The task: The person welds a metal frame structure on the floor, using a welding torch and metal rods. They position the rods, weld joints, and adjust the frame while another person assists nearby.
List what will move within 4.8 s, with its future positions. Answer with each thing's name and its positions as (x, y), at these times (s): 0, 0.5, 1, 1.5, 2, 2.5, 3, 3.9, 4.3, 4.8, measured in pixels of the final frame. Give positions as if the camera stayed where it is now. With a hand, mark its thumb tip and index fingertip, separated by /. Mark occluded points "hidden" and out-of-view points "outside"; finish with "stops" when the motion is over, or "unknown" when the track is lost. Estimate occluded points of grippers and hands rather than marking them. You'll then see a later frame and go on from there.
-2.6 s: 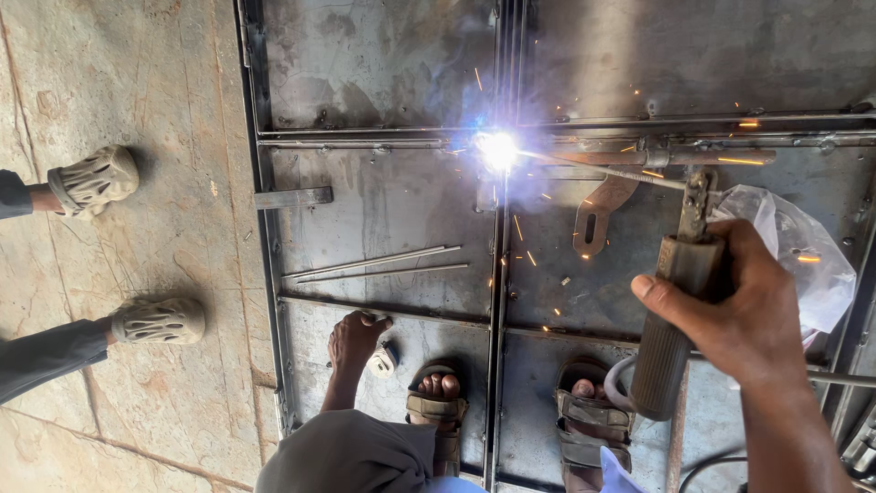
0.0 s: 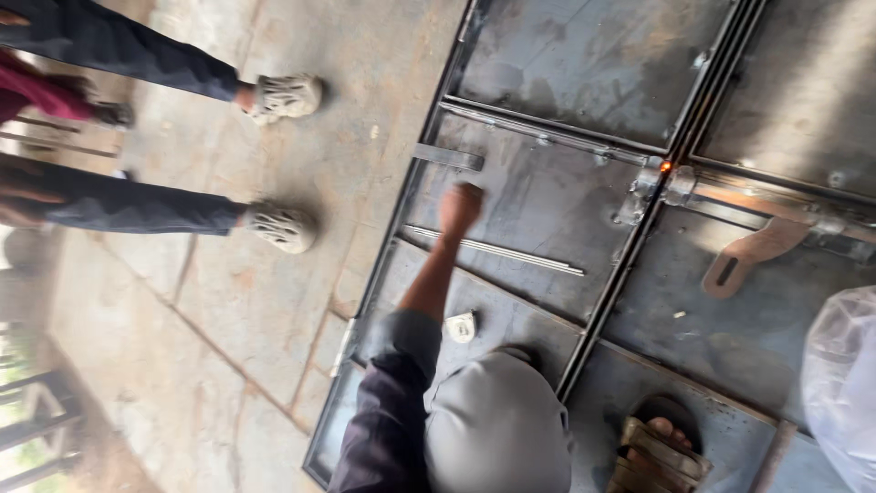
flat grey metal strip: (449, 157) (447, 161) (562, 276) (641, 305) (633, 298) (630, 280) (629, 277) (635, 284) stops
sliding bolt latch with slotted handle: (773, 236) (773, 236) (776, 242) (720, 215) (693, 221) (694, 220) (699, 223) stops
left hand: (492, 188)/(486, 186) (456, 161)/(460, 174) (532, 298)/(530, 301) (646, 294)/(640, 291) (640, 284)/(634, 284) (646, 281)/(635, 278) (651, 275)/(643, 274) (635, 298)/(621, 263) (645, 302)/(617, 264) (643, 298)/(614, 269)

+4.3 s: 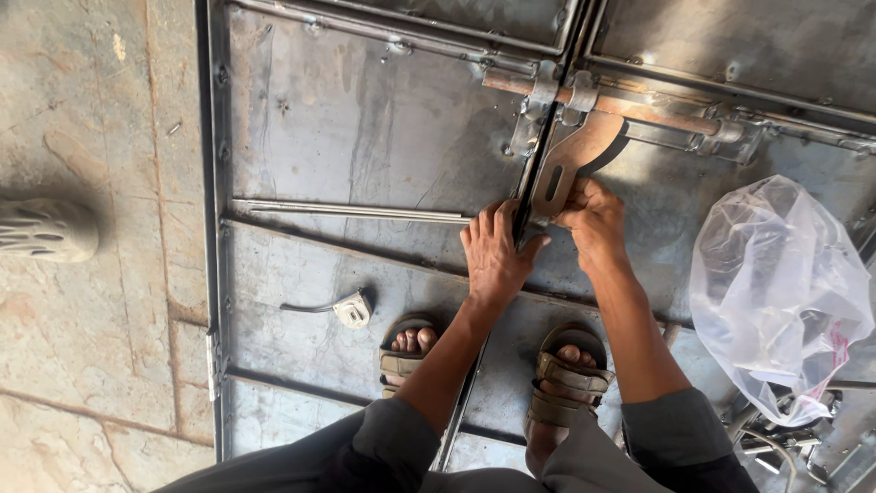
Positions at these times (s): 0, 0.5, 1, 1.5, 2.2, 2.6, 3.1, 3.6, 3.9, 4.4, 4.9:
flat grey metal strip: (532, 230) (534, 230) (531, 228) (530, 233) (534, 222) (553, 164) (551, 164) (551, 169) (551, 168) (551, 168) (592, 226)
sliding bolt latch with slotted handle: (594, 136) (596, 131) (595, 130) (598, 128) (604, 126) (618, 68) stops
left hand: (545, 235)/(513, 198) (543, 230)/(510, 204) (543, 229)/(521, 212) (543, 228)/(522, 212) (543, 227)/(528, 206) (542, 227)/(531, 206) (541, 229)/(526, 208) (542, 229)/(507, 215) (541, 227)/(507, 217) (545, 227)/(508, 214) (423, 121)/(383, 90)
right hand: (554, 214)/(555, 188) (560, 204)/(559, 186) (576, 190)/(575, 183) (590, 180)/(589, 167) (611, 183)/(599, 165) (552, 183)/(563, 169) (554, 186)/(559, 176) (553, 184)/(559, 174) (555, 183)/(558, 172) (555, 180)/(556, 167) (603, 207)/(610, 194)

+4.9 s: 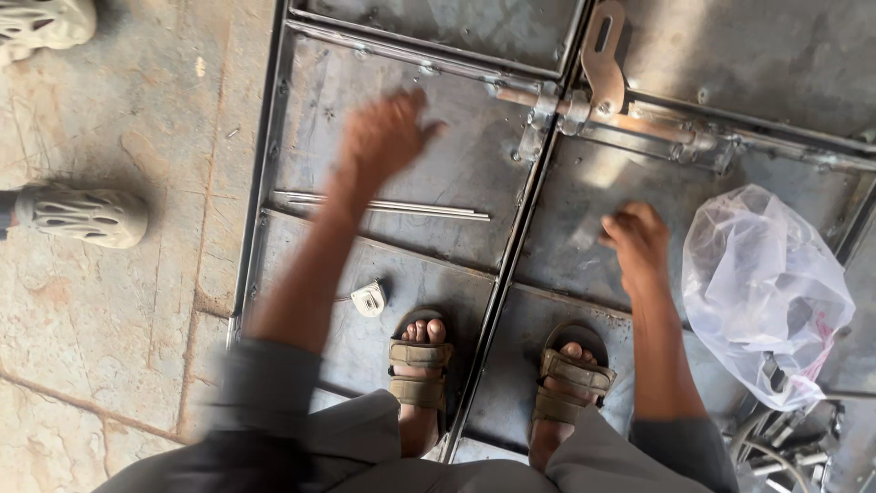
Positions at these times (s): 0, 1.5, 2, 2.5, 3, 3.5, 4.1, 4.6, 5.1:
flat grey metal strip: (591, 234) (493, 312) (185, 189) (81, 210) hidden hidden hidden hidden hidden
left hand: (445, 127)/(413, 104) (468, 325)/(486, 281) (206, 223)/(228, 215) (118, 247)/(137, 229) (98, 189)/(112, 156) outside (294, 22)/(284, 3) (369, 11)/outside (320, 11)/(323, 7)
right hand: (601, 216)/(607, 206) (513, 294)/(509, 286) (514, 177)/(493, 116) (399, 234)/(368, 172) (838, 55)/outside (844, 75)/(854, 45) outside outside outside

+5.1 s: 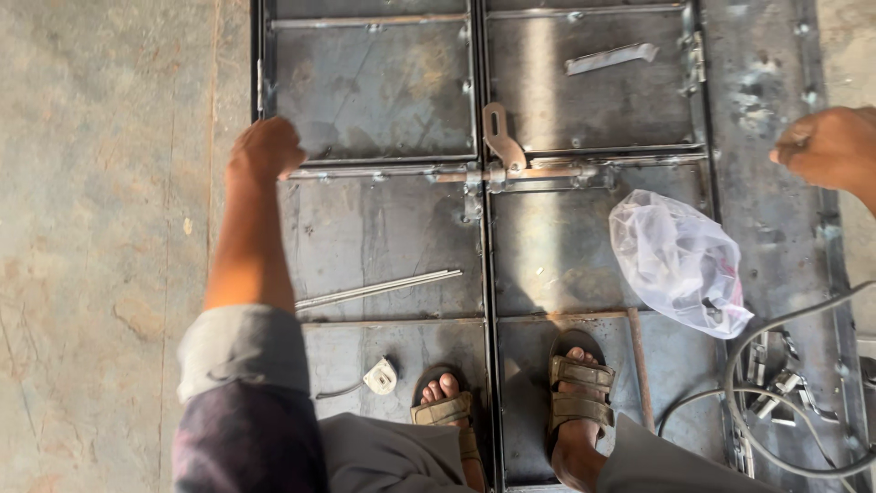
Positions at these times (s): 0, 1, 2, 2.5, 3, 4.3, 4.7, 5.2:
left hand: (292, 158)/(292, 155) (175, 243)/(162, 246) (181, 231)/(173, 235) (180, 232)/(172, 235) (181, 232)/(171, 231) (187, 232)/(175, 230) stops
right hand: (761, 153)/(773, 151) (616, 105)/(610, 100) (652, 105)/(646, 96) (657, 105)/(650, 97) (655, 105)/(649, 98) (670, 112)/(662, 118) (662, 111)/(657, 117) (650, 108)/(650, 113)

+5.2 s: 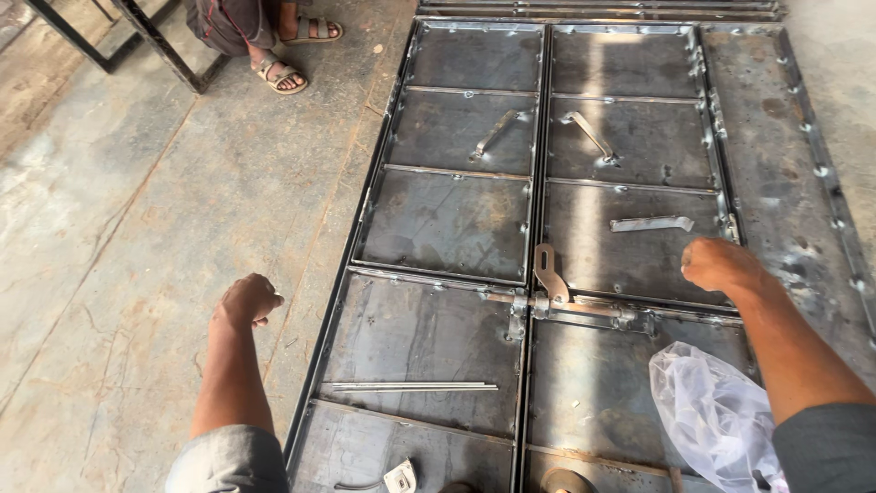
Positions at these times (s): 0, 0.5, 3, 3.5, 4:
flat grey metal strip: hidden hidden hidden outside (270, 401)
left hand: (284, 299)/(275, 298) (287, 297)/(277, 299) (299, 336)/(303, 323) outside (289, 398)/(301, 373)
right hand: (687, 269)/(688, 273) (668, 259)/(697, 279) unknown

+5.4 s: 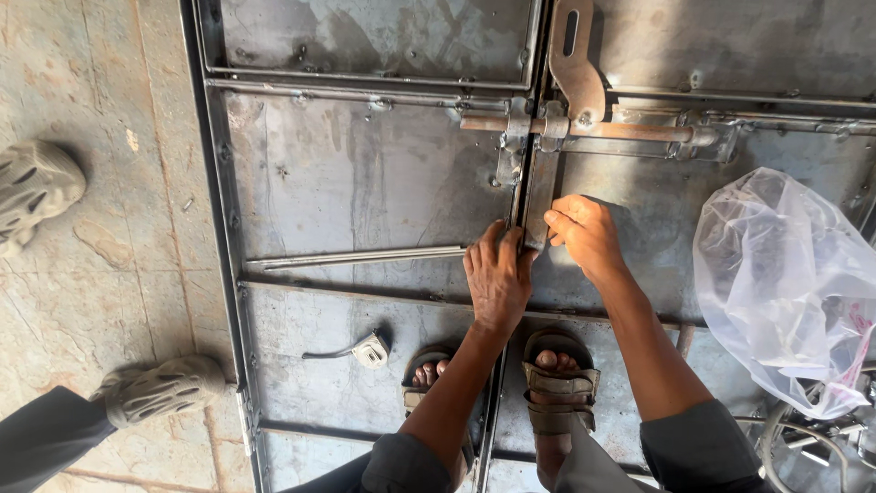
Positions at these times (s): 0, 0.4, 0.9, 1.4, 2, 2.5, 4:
flat grey metal strip: (541, 199) (540, 199) (540, 198) (541, 198) (543, 199) (541, 197) (600, 258)
left hand: (535, 251)/(516, 228) (534, 252)/(507, 236) (540, 255)/(520, 237) (534, 250)/(524, 233) (537, 254)/(524, 234) (535, 252)/(515, 237) (524, 279)/(495, 257)
right hand: (548, 214)/(547, 212) (547, 211)/(550, 202) (548, 210)/(551, 203) (549, 208)/(551, 201) (551, 213)/(550, 210) (549, 210)/(552, 200) (611, 247)/(619, 240)

